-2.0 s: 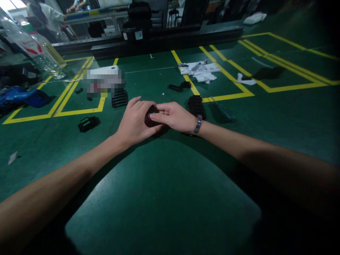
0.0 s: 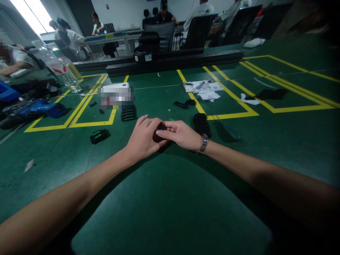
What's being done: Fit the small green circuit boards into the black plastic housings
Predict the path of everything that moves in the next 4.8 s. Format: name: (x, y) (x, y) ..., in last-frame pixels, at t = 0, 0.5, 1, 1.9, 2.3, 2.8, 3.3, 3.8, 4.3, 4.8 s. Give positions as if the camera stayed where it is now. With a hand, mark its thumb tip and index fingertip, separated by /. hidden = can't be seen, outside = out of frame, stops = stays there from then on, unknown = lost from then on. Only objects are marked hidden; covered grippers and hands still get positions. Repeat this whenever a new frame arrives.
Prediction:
left hand: (167, 139)/(165, 128) (167, 142)/(166, 126) (168, 141)/(166, 125) (168, 141)/(165, 125) (168, 142)/(165, 125) (172, 146)/(170, 118) (172, 147)/(169, 120) (167, 143)/(167, 126) stops
right hand: (155, 136)/(156, 135) (156, 136)/(156, 136) (157, 134)/(156, 135) (156, 135)/(156, 134) (156, 136)/(156, 134) (156, 134)/(159, 136) (156, 135)/(167, 139) stops

